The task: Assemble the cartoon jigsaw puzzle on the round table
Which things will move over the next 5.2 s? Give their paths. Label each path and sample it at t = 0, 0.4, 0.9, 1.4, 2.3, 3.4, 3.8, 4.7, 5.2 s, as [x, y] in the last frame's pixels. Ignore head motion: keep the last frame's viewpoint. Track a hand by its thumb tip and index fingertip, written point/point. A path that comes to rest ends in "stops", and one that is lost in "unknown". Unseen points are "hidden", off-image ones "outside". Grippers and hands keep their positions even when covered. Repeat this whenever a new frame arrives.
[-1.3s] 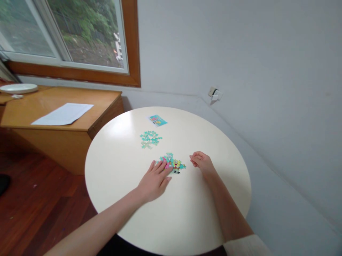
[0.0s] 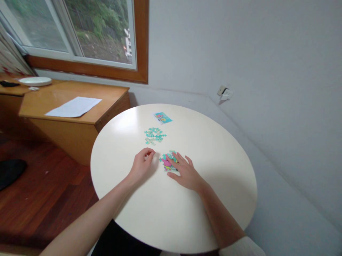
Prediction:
pale green jigsaw piece: hidden hidden hidden [147, 138] [147, 137] [165, 140] [166, 142] [167, 147] [167, 152]
left hand: [153, 153]/[155, 155] [145, 140]/[147, 142] [144, 134]/[146, 135] [146, 140]/[147, 138] [146, 141]/[147, 139] [164, 139]/[165, 138] [167, 141]/[167, 140] [166, 146]/[166, 146] [169, 151]/[167, 151]
right hand: [169, 173]/[167, 157] [173, 168]/[170, 156] [175, 167]/[171, 156] [176, 167]/[171, 155] [194, 136]/[193, 137] [188, 138]/[186, 141] [187, 138]/[186, 141] [187, 139]/[185, 141] [174, 152]/[175, 144]

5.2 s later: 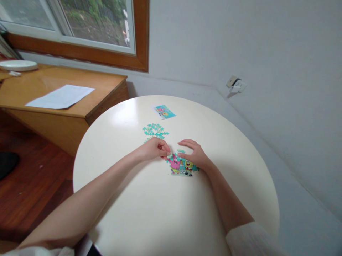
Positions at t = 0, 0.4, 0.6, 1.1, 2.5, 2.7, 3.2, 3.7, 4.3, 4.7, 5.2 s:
pale green jigsaw piece: [169, 156] [169, 161] [170, 163] [170, 168] stops
left hand: [171, 155]/[169, 156] [171, 162]/[168, 162] [170, 165]/[168, 165] [169, 167]/[167, 166] [170, 168]/[168, 166] [169, 167]/[168, 166] [167, 166]/[168, 167] [168, 166]/[168, 167] [166, 152]/[164, 155] [149, 131]/[151, 135] [148, 134]/[153, 134]

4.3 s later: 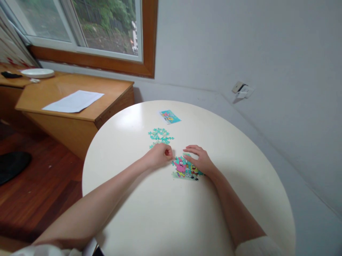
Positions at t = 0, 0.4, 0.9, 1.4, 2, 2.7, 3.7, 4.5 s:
turquoise jigsaw piece: hidden hidden [156, 136] [155, 137] [161, 135] [164, 138] [177, 152] [179, 153]
left hand: [172, 157]/[170, 160] [155, 135]/[157, 139] [154, 138]/[158, 138] [152, 139]/[156, 138] [160, 139]/[161, 136] [163, 141]/[163, 139] [172, 151]/[175, 152] [174, 154]/[177, 154]
right hand: [184, 156]/[183, 152] [184, 155]/[183, 152] [185, 155]/[183, 152] [189, 153]/[184, 152] [189, 154]/[184, 152] [191, 153]/[187, 151] [190, 153]/[186, 152] [181, 153]/[178, 151]

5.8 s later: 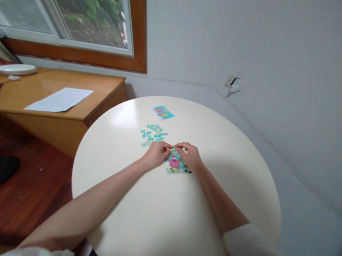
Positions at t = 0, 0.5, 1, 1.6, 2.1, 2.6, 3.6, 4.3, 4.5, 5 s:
left hand: [168, 151]/[172, 148] [169, 152]/[172, 149] [169, 153]/[175, 150] [168, 154]/[175, 152] [169, 154]/[174, 153] [169, 154]/[175, 153] [142, 125]/[145, 125] [142, 126]/[145, 126] [142, 126]/[145, 126] [155, 137]/[158, 132]

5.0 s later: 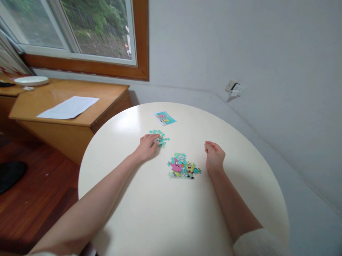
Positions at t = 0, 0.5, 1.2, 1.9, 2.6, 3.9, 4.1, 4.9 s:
green and turquoise jigsaw piece: hidden [160, 143] [156, 143] [154, 144] [154, 143] [175, 156] stops
left hand: [157, 142]/[160, 137] [159, 145]/[163, 143] [152, 144]/[157, 145] [153, 144]/[152, 143] [153, 144]/[152, 143] [177, 153]/[173, 152] [177, 154]/[173, 152] [178, 156]/[173, 153]
right hand: [205, 143]/[205, 142] [205, 143]/[206, 143] [204, 143]/[205, 143] [205, 144]/[205, 142] [205, 144]/[205, 143] [176, 158]/[179, 156] [178, 155]/[182, 155] [181, 152]/[182, 152]

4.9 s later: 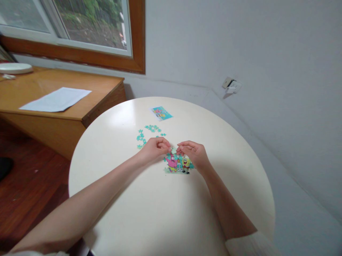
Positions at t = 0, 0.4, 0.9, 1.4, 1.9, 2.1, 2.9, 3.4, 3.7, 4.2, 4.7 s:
green and turquoise jigsaw piece: [174, 150] [175, 154] [188, 159] [190, 163] [190, 165] stops
left hand: [174, 151]/[169, 148] [177, 155]/[172, 153] [176, 172]/[180, 164] [173, 166]/[176, 160] stops
right hand: [178, 147]/[178, 147] [174, 155]/[174, 153] [188, 160]/[188, 157] [190, 163]/[190, 161] [189, 166]/[190, 164] [189, 166]/[190, 164] [188, 167]/[189, 165] [188, 167]/[190, 165] [188, 167]/[191, 164] stops

